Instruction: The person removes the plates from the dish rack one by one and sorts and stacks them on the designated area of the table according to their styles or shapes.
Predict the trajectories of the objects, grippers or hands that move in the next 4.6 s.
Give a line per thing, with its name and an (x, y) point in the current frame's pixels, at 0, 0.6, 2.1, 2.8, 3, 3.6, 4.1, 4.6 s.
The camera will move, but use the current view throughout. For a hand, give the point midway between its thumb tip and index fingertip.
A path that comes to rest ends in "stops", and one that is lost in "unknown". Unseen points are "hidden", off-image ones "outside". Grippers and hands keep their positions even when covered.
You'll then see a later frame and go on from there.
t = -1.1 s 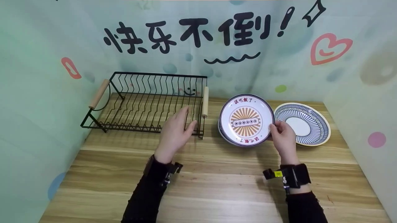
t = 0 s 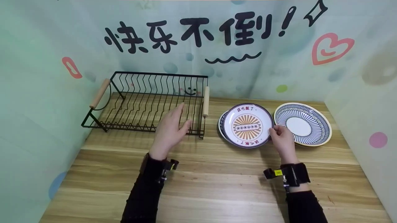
right hand: (270, 125) (270, 127) (263, 129) (269, 120) (271, 119) stops

